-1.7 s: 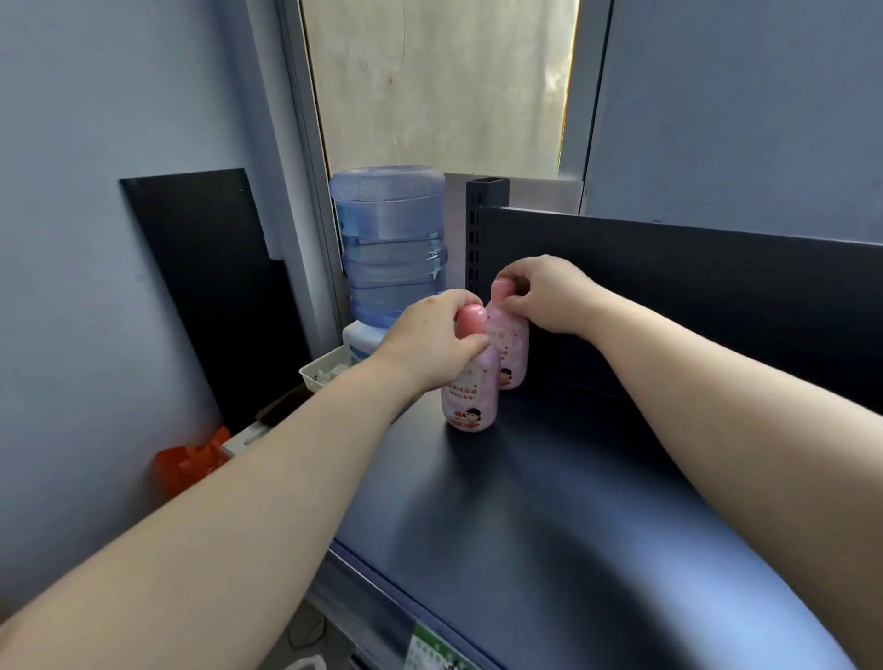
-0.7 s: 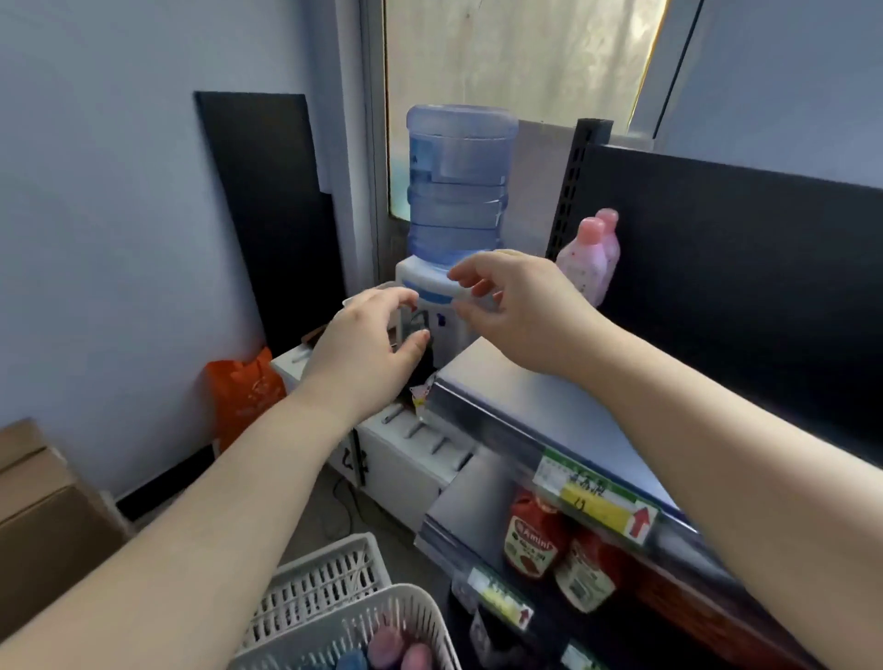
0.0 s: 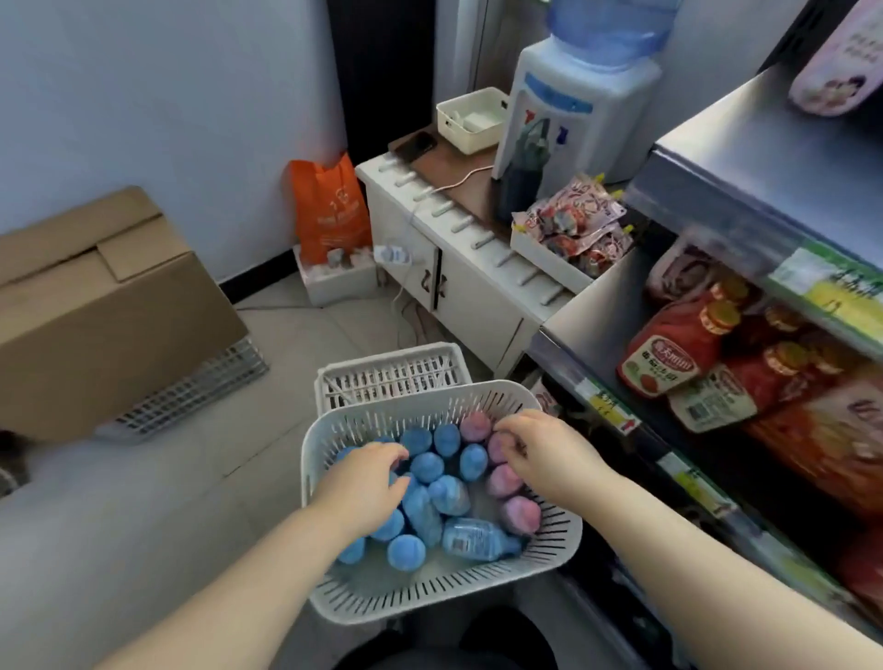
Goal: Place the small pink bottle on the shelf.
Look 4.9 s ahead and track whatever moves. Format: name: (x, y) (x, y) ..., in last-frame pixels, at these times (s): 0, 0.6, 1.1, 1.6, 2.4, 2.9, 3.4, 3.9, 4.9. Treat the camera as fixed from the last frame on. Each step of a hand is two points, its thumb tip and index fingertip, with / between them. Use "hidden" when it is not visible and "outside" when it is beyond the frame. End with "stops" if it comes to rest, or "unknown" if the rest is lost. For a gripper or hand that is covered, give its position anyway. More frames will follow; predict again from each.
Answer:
small pink bottle: (520, 515) (513, 512) (469, 497) (397, 495) (425, 339) (612, 79) outside outside outside
small pink bottle: (505, 479) (505, 479) (501, 480) (497, 481) (528, 371) (771, 173) outside outside outside
left hand: (409, 473)/(410, 451) (428, 529)/(427, 510) (484, 523)/(468, 478) (416, 484)/(400, 472) (440, 315)/(438, 309) outside/(650, 42) outside outside outside
right hand: (501, 443)/(492, 428) (526, 509)/(519, 513) (486, 478)/(474, 477) (498, 473)/(498, 469) (553, 333)/(550, 326) outside/(829, 40) outside outside outside

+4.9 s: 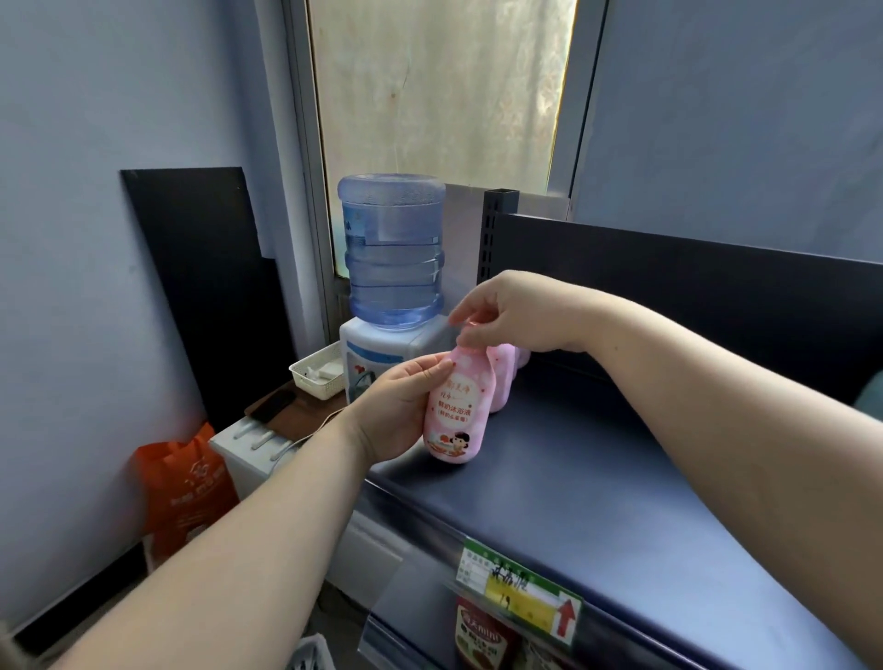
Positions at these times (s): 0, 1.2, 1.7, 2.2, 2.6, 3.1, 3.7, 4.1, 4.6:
small pink bottle: (459, 401) (476, 369) stops
small pink bottle: outside outside outside outside outside outside outside outside (418, 442)
small pink bottle: outside outside outside outside outside outside outside outside (268, 487)
left hand: (467, 365)/(485, 361) outside/(190, 622) outside outside outside outside outside (103, 616)/(137, 564) (263, 408)/(293, 358)
right hand: (457, 334)/(445, 321) outside/(246, 620) outside outside outside outside outside (283, 603)/(293, 598) (405, 347)/(437, 357)

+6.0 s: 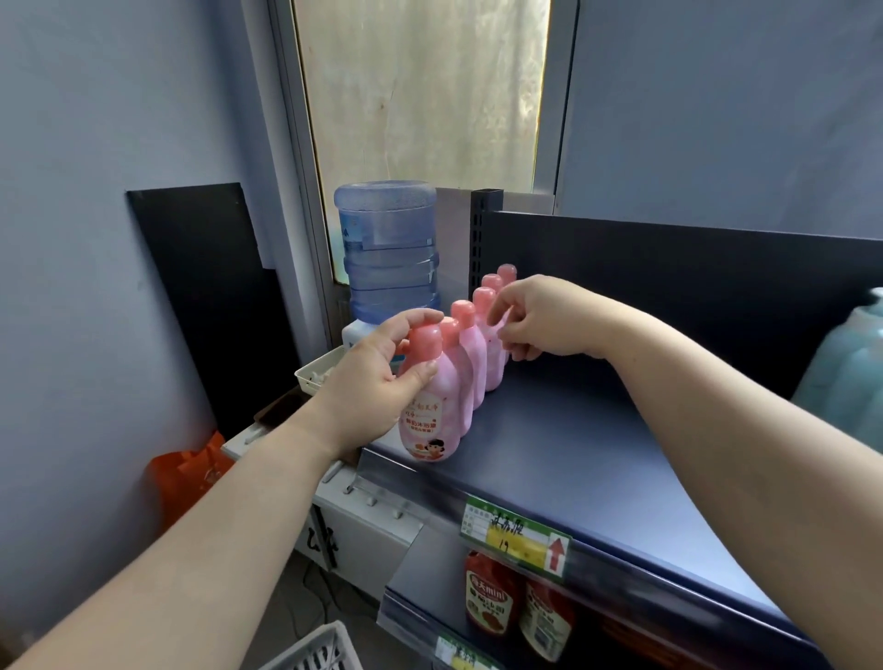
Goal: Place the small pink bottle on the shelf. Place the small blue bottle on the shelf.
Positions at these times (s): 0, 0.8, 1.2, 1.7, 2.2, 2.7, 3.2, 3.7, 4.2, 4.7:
small pink bottle: (472, 352) (472, 351) (479, 375) stops
small pink bottle: (493, 345) (474, 351) stops
small pink bottle: (459, 373) (459, 373) (462, 378) hidden hidden hidden hidden hidden hidden (466, 393)
small pink bottle: (429, 401) (426, 402) (431, 397) (429, 419) stops
left hand: (434, 363)/(447, 317) (466, 424)/(417, 345) (462, 423)/(425, 365) (387, 462)/(335, 389) outside outside outside outside outside (193, 636)/(202, 635)
right hand: (507, 326)/(490, 329) (464, 303)/(454, 286) (445, 334)/(427, 320) (404, 362)/(383, 335) outside outside outside outside outside (345, 593)/(391, 618)

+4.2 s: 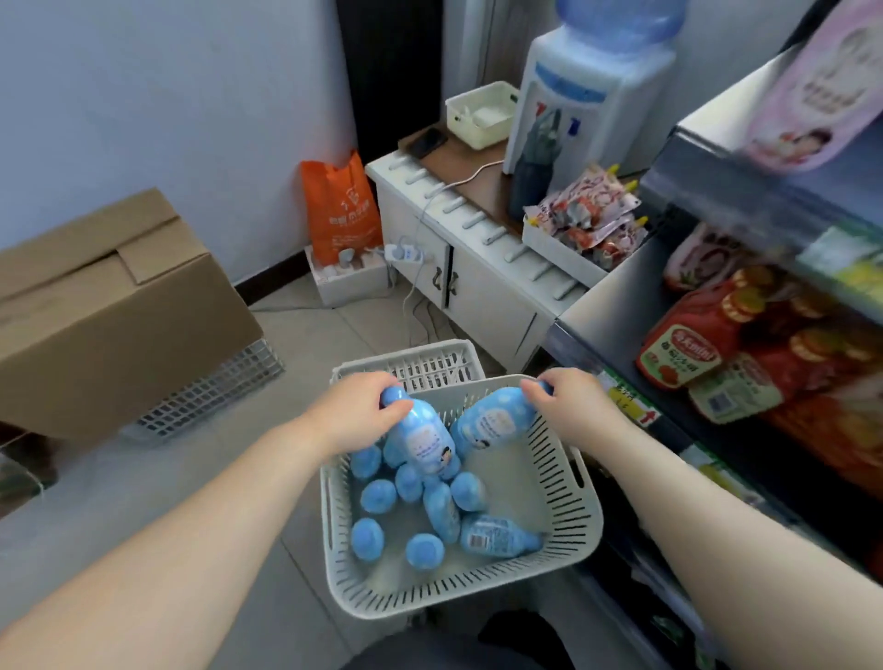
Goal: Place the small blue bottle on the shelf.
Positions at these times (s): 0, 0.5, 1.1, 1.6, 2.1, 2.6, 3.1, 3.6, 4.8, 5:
small blue bottle: (495, 417) (662, 341) outside outside outside outside outside stops
small blue bottle: (421, 434) (511, 319) outside outside outside outside outside stops
left hand: (408, 398)/(397, 401) (531, 246)/(516, 256) outside outside outside outside outside outside (413, 546)/(410, 523) (417, 556)/(418, 529)
right hand: (522, 376)/(536, 400) (696, 261)/(727, 305) outside outside outside outside outside outside (464, 481)/(459, 467) (464, 489)/(449, 476)

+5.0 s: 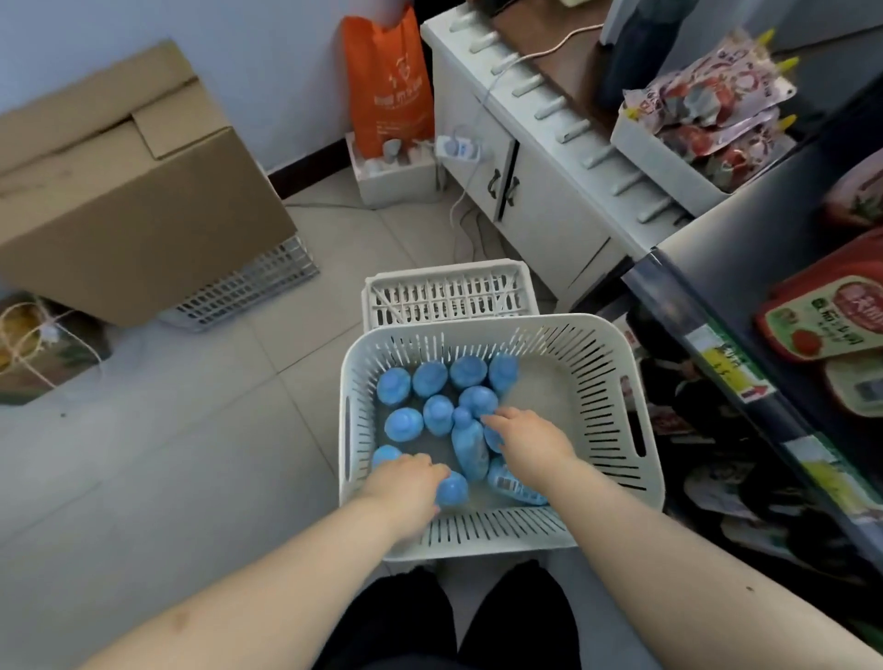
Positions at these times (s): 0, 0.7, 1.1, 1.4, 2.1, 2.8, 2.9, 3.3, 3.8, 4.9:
small blue bottle: (494, 435) (536, 427) (564, 402) (654, 395) hidden hidden hidden hidden hidden hidden
small blue bottle: (451, 489) (456, 475) (470, 431) (500, 393) hidden hidden hidden hidden outside hidden
left hand: (440, 500)/(443, 470) (451, 460)/(445, 455) (453, 387)/(453, 382) (504, 327)/(499, 330) unknown
right hand: (500, 436)/(484, 418) (560, 419)/(561, 397) (607, 382)/(608, 367) (713, 339)/(716, 347) unknown

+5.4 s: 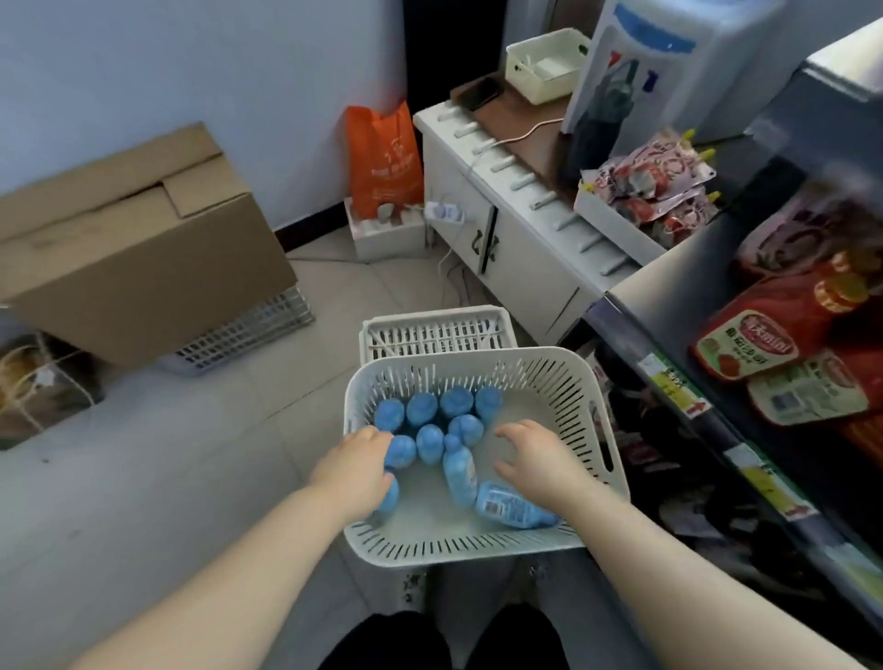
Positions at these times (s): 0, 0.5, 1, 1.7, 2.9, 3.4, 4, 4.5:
small blue bottle: (388, 495) hidden hidden (478, 402) outside outside outside outside
small blue bottle: (459, 471) (455, 457) (459, 460) (567, 405) outside outside outside outside
left hand: (391, 469)/(390, 441) (383, 494)/(388, 487) (387, 494)/(399, 487) (483, 383)/(473, 368) unknown
right hand: (494, 458)/(493, 430) (448, 471)/(463, 463) (453, 471)/(462, 460) (571, 394)/(565, 374) outside outside outside outside

